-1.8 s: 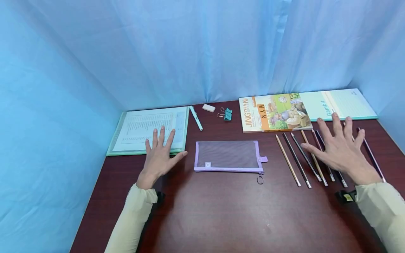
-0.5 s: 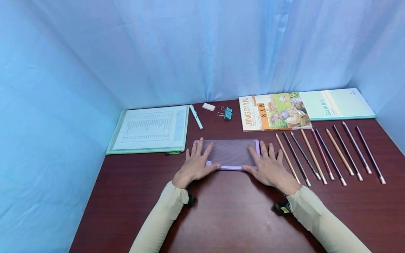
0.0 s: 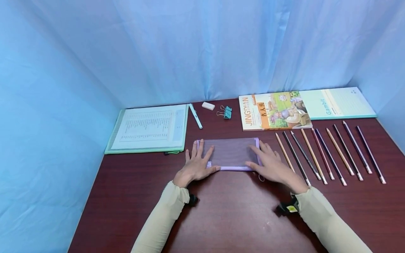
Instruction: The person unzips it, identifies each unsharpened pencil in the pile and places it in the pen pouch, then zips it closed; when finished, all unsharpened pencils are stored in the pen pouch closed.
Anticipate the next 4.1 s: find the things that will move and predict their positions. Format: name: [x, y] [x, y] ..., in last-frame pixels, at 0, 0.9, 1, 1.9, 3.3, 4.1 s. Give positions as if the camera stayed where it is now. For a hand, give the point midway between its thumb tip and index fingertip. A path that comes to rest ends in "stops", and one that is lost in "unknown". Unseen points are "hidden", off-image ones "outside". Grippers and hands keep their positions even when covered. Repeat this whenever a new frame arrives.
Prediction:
purple mesh zipper pouch: [227, 154] [228, 153] [228, 153] [228, 154] [229, 155] [224, 168]
left hand: [220, 155] [236, 165] [248, 174] [243, 175] [226, 164] [228, 170]
right hand: [251, 153] [257, 159] [257, 159] [259, 160] [257, 161] [289, 147]

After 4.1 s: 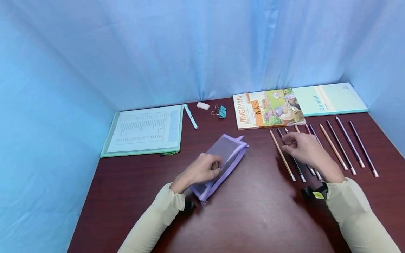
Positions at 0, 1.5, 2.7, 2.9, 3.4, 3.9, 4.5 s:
black unsharpened pencil: [292, 155] [244, 164] hidden hidden hidden hidden hidden
tan unsharpened pencil: [308, 153] [308, 153] [308, 153] [308, 152] [311, 147] [295, 149] [289, 153]
left hand: [223, 169] [236, 160] stops
right hand: [283, 144] [243, 155] [309, 142] [309, 144] [310, 138] [296, 140] [287, 145]

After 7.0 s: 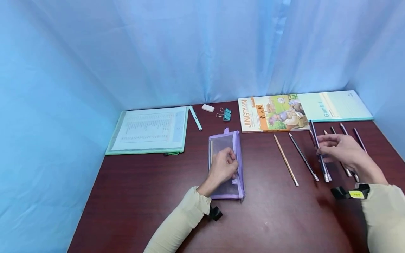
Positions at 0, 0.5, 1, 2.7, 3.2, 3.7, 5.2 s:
dark blue unsharpened pencil: [319, 151] [315, 149] [292, 154] hidden hidden hidden hidden
black unsharpened pencil: [346, 154] [346, 154] [346, 154] [346, 154] [347, 155] [332, 145] [241, 168]
right hand: [316, 144] [315, 143] [291, 147] [345, 147] [351, 153] [331, 140] [242, 156]

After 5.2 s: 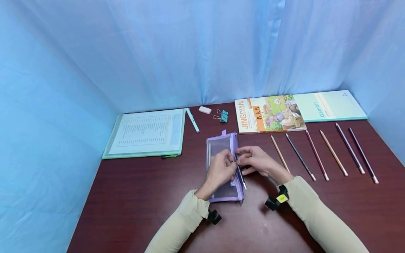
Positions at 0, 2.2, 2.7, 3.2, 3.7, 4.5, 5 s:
dark purple unsharpened pencil: [363, 155] [351, 141] [333, 149] [293, 154] [248, 164] hidden hidden
right hand: [240, 157] [351, 140] [333, 147] [293, 151] [249, 159] [244, 152] [236, 135]

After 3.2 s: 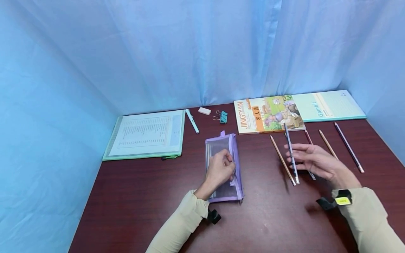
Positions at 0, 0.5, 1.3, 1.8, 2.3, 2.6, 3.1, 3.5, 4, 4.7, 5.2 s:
purple mesh zipper pouch: [223, 167] [223, 167] [223, 169] [225, 171] [223, 171] [221, 171] [217, 169] [219, 162] [223, 153] stops
dark purple unsharpened pencil: [292, 153] [248, 164] hidden hidden hidden hidden hidden hidden hidden hidden hidden
left hand: [235, 162] [235, 162] [236, 163] [238, 165] [233, 176] [232, 200] [208, 193] [196, 175] [197, 160] stops
right hand: [292, 151] [249, 159] [243, 152] [235, 136] [238, 138] [240, 138] [246, 147] [256, 157] [257, 159] [210, 178] [200, 173]

